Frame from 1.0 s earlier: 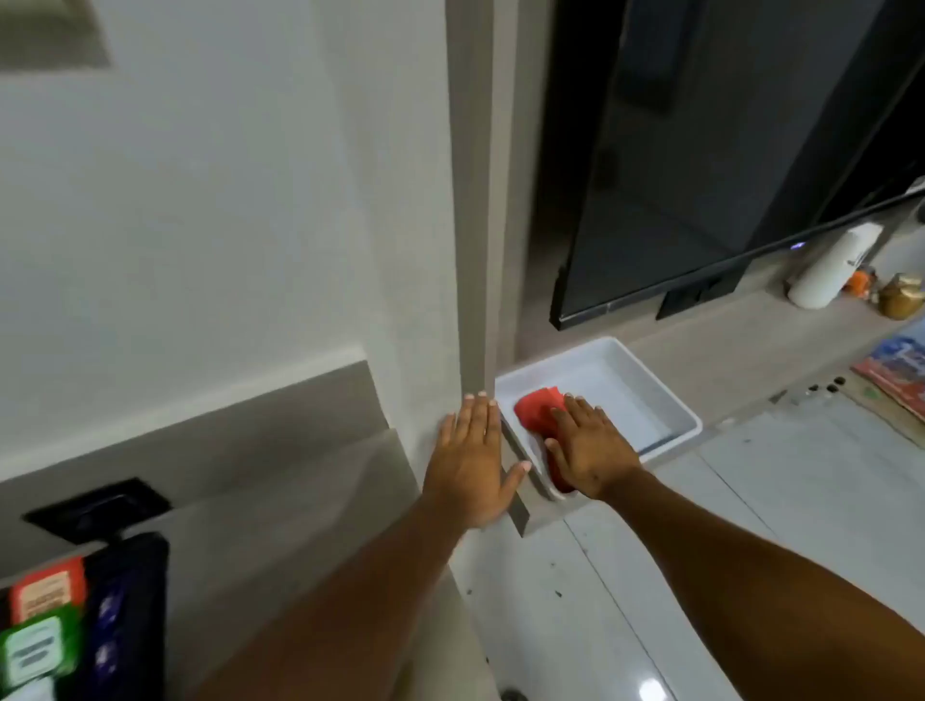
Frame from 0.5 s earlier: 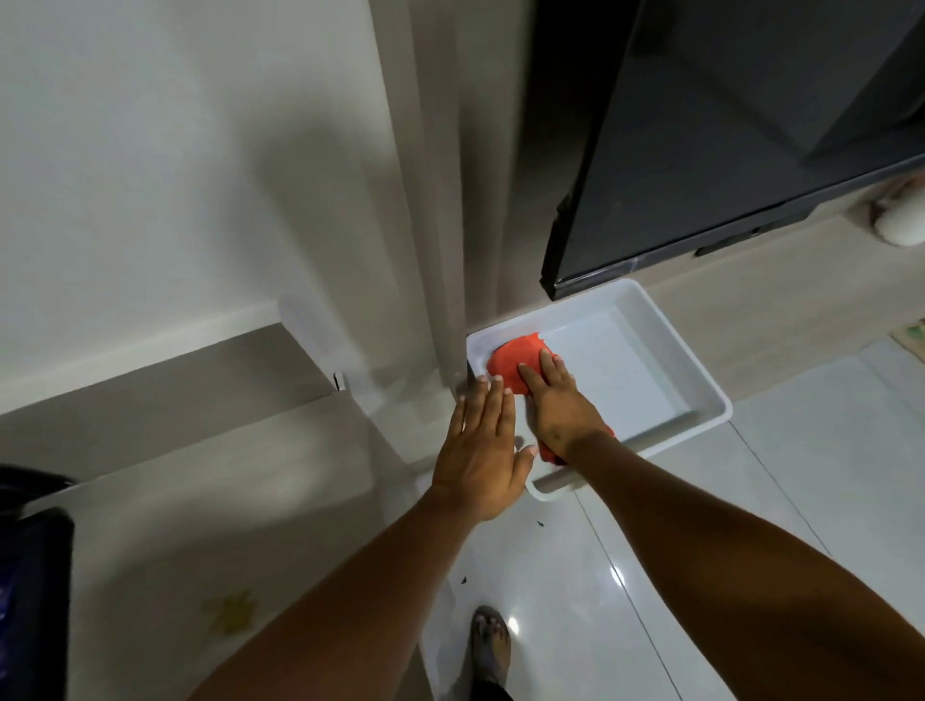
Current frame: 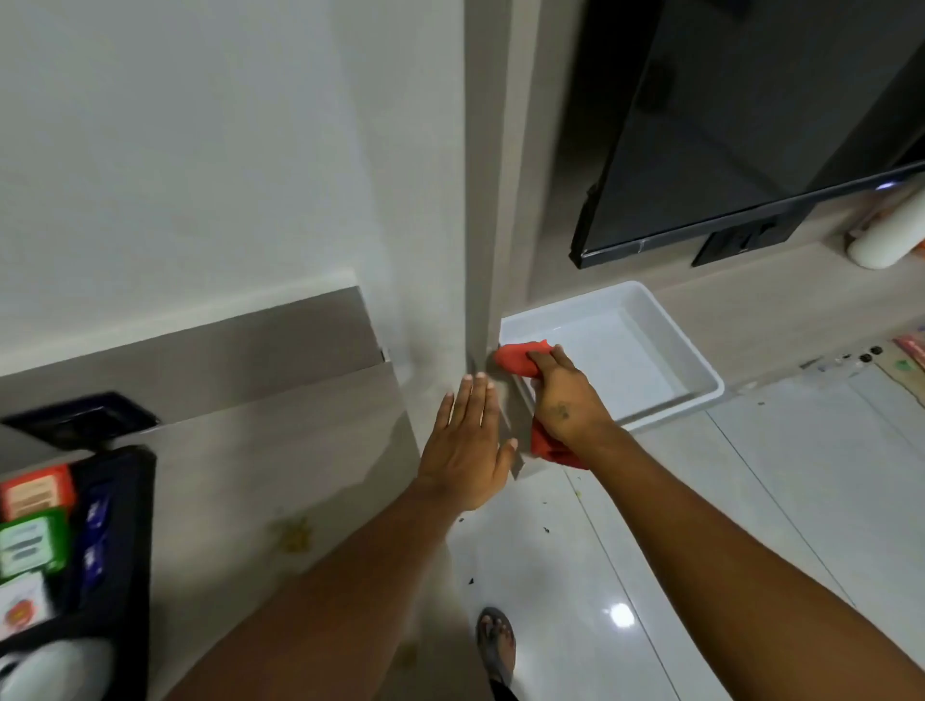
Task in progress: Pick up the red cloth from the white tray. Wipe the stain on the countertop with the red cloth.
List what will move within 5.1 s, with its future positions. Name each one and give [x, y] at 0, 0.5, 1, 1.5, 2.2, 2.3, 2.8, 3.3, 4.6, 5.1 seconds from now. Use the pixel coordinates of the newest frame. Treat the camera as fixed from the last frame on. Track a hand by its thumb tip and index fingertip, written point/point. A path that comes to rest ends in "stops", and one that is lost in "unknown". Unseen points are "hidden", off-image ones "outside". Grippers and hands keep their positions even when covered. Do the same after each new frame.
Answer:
red cloth: [532, 373] [405, 642] [389, 616] [358, 517] [272, 474] [290, 473] [211, 500] [189, 528] [287, 678] [220, 675]
left hand: [511, 438]/[491, 384] [291, 694]/[265, 608] outside/[201, 686] outside/[197, 687] outside/[197, 687] outside/[195, 685] outside/[190, 688] outside/[188, 689] outside outside
right hand: [533, 350]/[533, 351] [405, 640]/[406, 597] [358, 643]/[398, 576] [343, 545]/[356, 497] [277, 503]/[269, 476] [297, 499]/[290, 473] [227, 522]/[214, 505] [211, 546]/[187, 535] outside/[281, 697] outside/[204, 674]

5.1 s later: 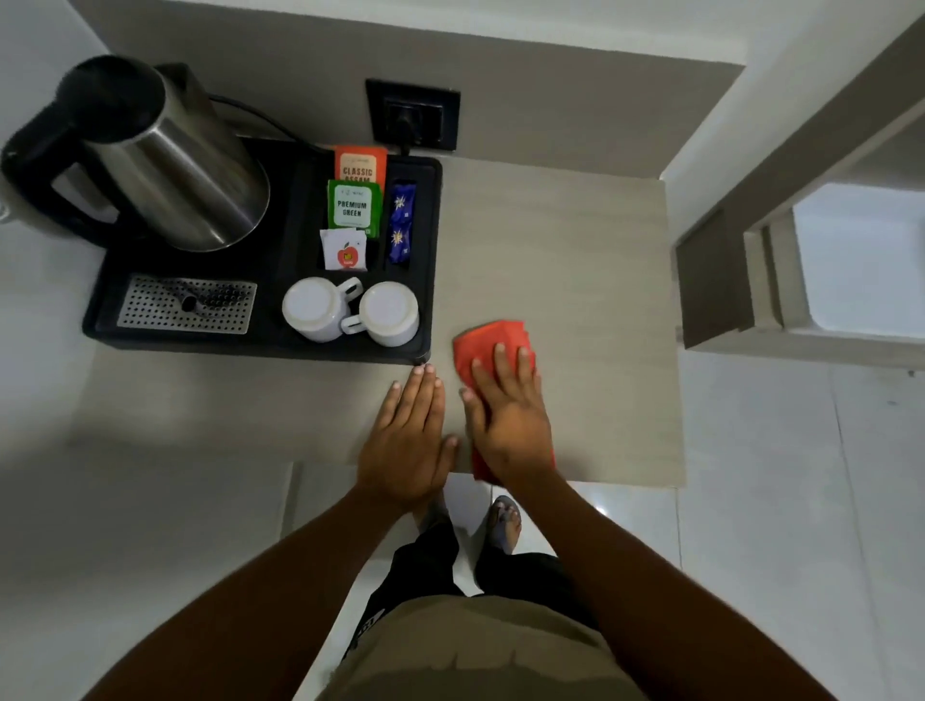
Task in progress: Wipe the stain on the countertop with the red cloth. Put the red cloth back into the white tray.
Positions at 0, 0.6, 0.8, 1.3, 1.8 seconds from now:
red cloth: [494, 363] [520, 367] [628, 344] [888, 224] [822, 243]
left hand: [452, 433]/[435, 380] [460, 432]/[443, 380] [523, 408]/[506, 355] [823, 280]/[815, 220] [804, 280]/[784, 232]
right hand: [472, 392]/[478, 358] [507, 405]/[504, 372] [618, 373]/[610, 342] [876, 238]/[888, 203] [810, 246]/[813, 232]

